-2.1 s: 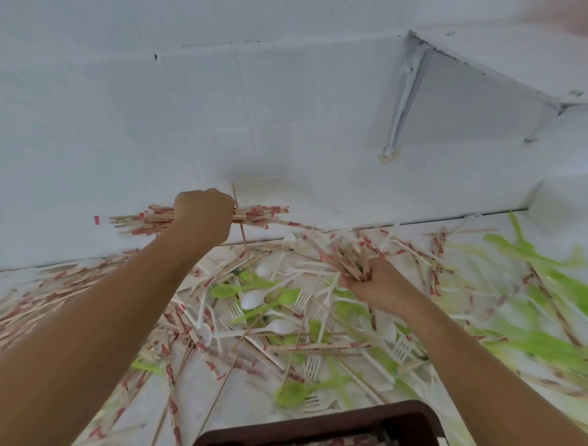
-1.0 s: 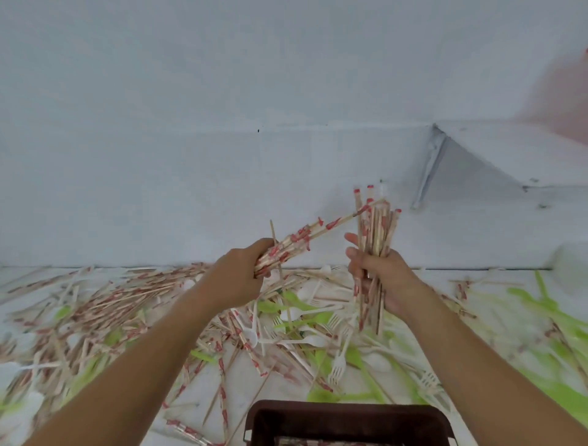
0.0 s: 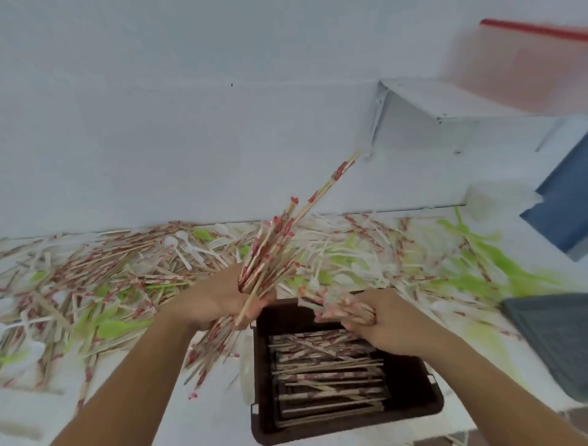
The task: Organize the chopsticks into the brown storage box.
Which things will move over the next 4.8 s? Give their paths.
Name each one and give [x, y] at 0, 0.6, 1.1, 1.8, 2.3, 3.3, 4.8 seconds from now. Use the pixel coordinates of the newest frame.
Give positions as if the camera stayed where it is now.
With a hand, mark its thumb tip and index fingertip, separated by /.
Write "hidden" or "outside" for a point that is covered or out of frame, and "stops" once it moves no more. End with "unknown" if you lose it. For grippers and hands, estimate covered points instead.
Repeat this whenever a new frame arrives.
bundle of wrapped chopsticks: [255, 280] [311, 295] [367, 316] [370, 339] [333, 365] hidden hidden
bundle of wrapped chopsticks: [342, 310] [328, 366] hidden hidden hidden hidden hidden
left hand: [263, 321]/[261, 310] [340, 309]/[338, 299] [381, 334]/[386, 326] [370, 348]/[374, 323] [331, 400]/[317, 342] [420, 272]/[421, 271] [392, 246]/[377, 249]
right hand: [345, 323]/[351, 329] [352, 357]/[330, 319] [411, 227]/[380, 232] [381, 321]/[360, 293] [369, 386]/[340, 329] [480, 318]/[468, 309] [422, 270]/[430, 276]

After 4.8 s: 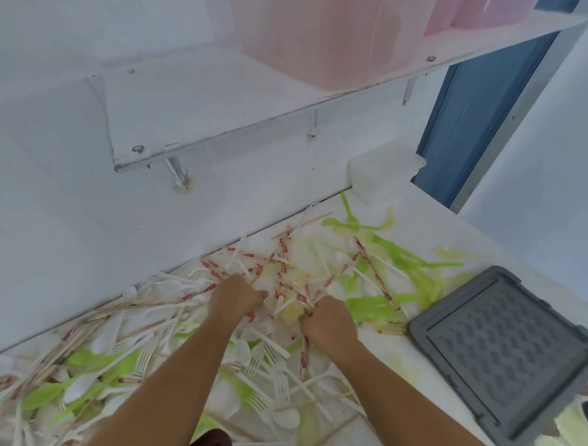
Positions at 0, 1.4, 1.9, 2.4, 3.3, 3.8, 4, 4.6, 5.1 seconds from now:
bundle of wrapped chopsticks: [255, 274] [281, 250] [283, 254] [241, 264] [240, 289] [232, 282] [217, 236] [240, 246] [245, 253]
bundle of wrapped chopsticks: [305, 308] [369, 241] [353, 273] [380, 253] [342, 277] [342, 231] [329, 228] [314, 249] [320, 253]
left hand: [263, 292]/[246, 303] [276, 270]/[273, 271] [274, 277]/[273, 276] [220, 285]/[224, 291] [224, 295]/[244, 288] [223, 285]/[232, 282] [220, 241]/[218, 250] [243, 256]/[232, 261] [242, 262]/[239, 270]
right hand: [304, 318]/[314, 324] [376, 261]/[377, 261] [357, 291]/[361, 294] [368, 247]/[366, 254] [357, 286]/[346, 277] [344, 245]/[333, 247] [338, 242]/[325, 246] [326, 256]/[327, 253] [332, 259]/[326, 258]

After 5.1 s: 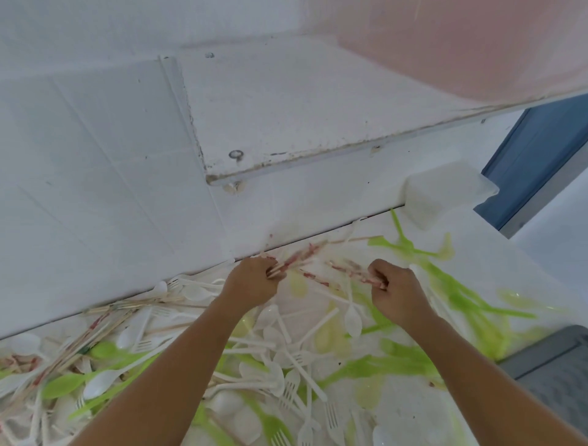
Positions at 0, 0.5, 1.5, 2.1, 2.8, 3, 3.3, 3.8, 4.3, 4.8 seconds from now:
bundle of wrapped chopsticks: [285, 265] [207, 226] [173, 279] outside outside outside outside outside outside [386, 444]
bundle of wrapped chopsticks: [369, 279] [306, 270] [464, 383] outside outside outside outside outside [512, 445] outside
left hand: [281, 274]/[276, 283] [220, 219]/[230, 236] [200, 271]/[187, 308] outside outside outside outside outside outside outside
right hand: [382, 288]/[377, 286] [317, 281]/[315, 273] [433, 369]/[422, 362] outside outside outside outside [491, 445]/[473, 440] [488, 441]/[477, 435] outside

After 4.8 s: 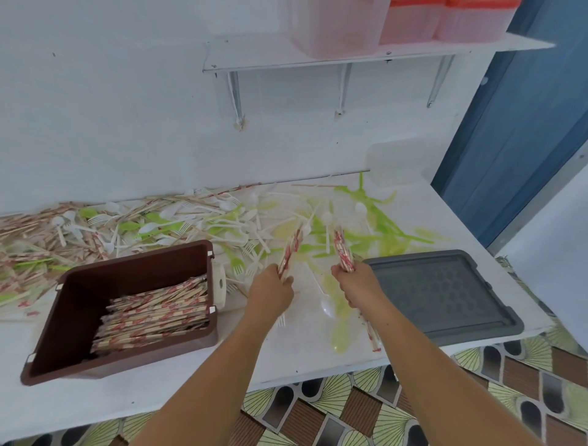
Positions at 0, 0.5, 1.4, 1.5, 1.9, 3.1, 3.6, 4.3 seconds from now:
bundle of wrapped chopsticks: [288, 257] [273, 277] [276, 255] [277, 251] [279, 221] [315, 249] stops
bundle of wrapped chopsticks: [349, 267] [364, 253] [345, 262] [344, 260] [334, 237] [357, 229] [356, 225] [355, 234]
gray plastic box lid: [441, 296] [447, 296] [439, 286] [439, 286] [439, 286] [410, 281] [407, 277] [407, 277]
left hand: [288, 277]/[282, 277] [266, 306]/[261, 294] [261, 274]/[264, 270] [261, 269]/[266, 266] [266, 244]/[266, 247] [308, 273]/[306, 271] [304, 269]/[304, 272] [308, 267]/[304, 267]
right hand: [336, 268]/[340, 275] [365, 275]/[358, 270] [344, 267]/[345, 261] [343, 264]/[343, 260] [336, 246]/[338, 251] [367, 244]/[369, 242] [363, 241]/[365, 239] [366, 247]/[367, 243]

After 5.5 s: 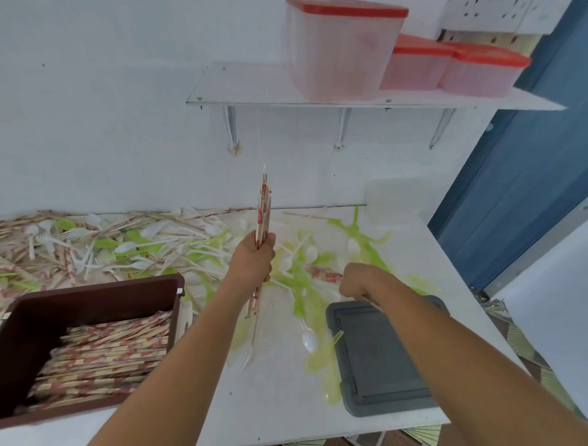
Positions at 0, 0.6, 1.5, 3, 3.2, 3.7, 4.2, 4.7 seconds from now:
bundle of wrapped chopsticks: [262, 235] [247, 307] [83, 287] hidden hidden hidden hidden hidden
bundle of wrapped chopsticks: [335, 278] [311, 321] [191, 288] hidden hidden hidden hidden hidden
left hand: [270, 234]/[272, 243] [276, 307]/[253, 337] [77, 305]/[74, 312] outside/[1, 259] outside/[18, 258] outside outside outside
right hand: [351, 290]/[352, 295] [283, 318]/[296, 334] [202, 303]/[206, 304] [84, 240]/[84, 245] [63, 266]/[66, 266] [82, 242]/[72, 241] [51, 266]/[52, 265] [36, 262]/[35, 267]

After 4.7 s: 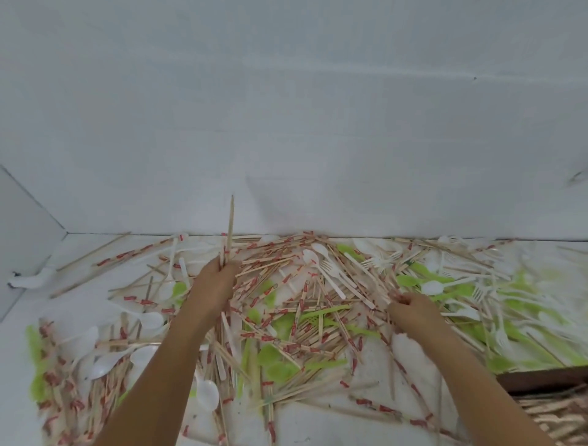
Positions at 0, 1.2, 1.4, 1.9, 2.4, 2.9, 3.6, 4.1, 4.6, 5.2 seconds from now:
bundle of wrapped chopsticks: [225, 271] [246, 242] [244, 224] [242, 237] [241, 221] [253, 240] [260, 250] [266, 234] stops
bunch of chopsticks with a green spoon: [386, 294] [369, 276] [366, 282] [331, 317] [330, 300] [374, 273] [350, 299] [354, 271] [353, 278] [354, 285]
left hand: [236, 264]/[235, 274] [239, 249]/[235, 251] [244, 233]/[239, 238] [248, 225]/[253, 249] [264, 224]/[249, 246] [268, 248]/[262, 262] [276, 255]/[269, 262] [282, 242]/[274, 250] stops
right hand: [393, 312]/[395, 319] [373, 290]/[372, 299] [369, 286]/[368, 295] [330, 353]/[323, 302] [349, 303]/[347, 308] [347, 274]/[358, 292] [316, 295]/[330, 311] [330, 282]/[354, 290] [358, 288]/[360, 291] [364, 288]/[360, 295]

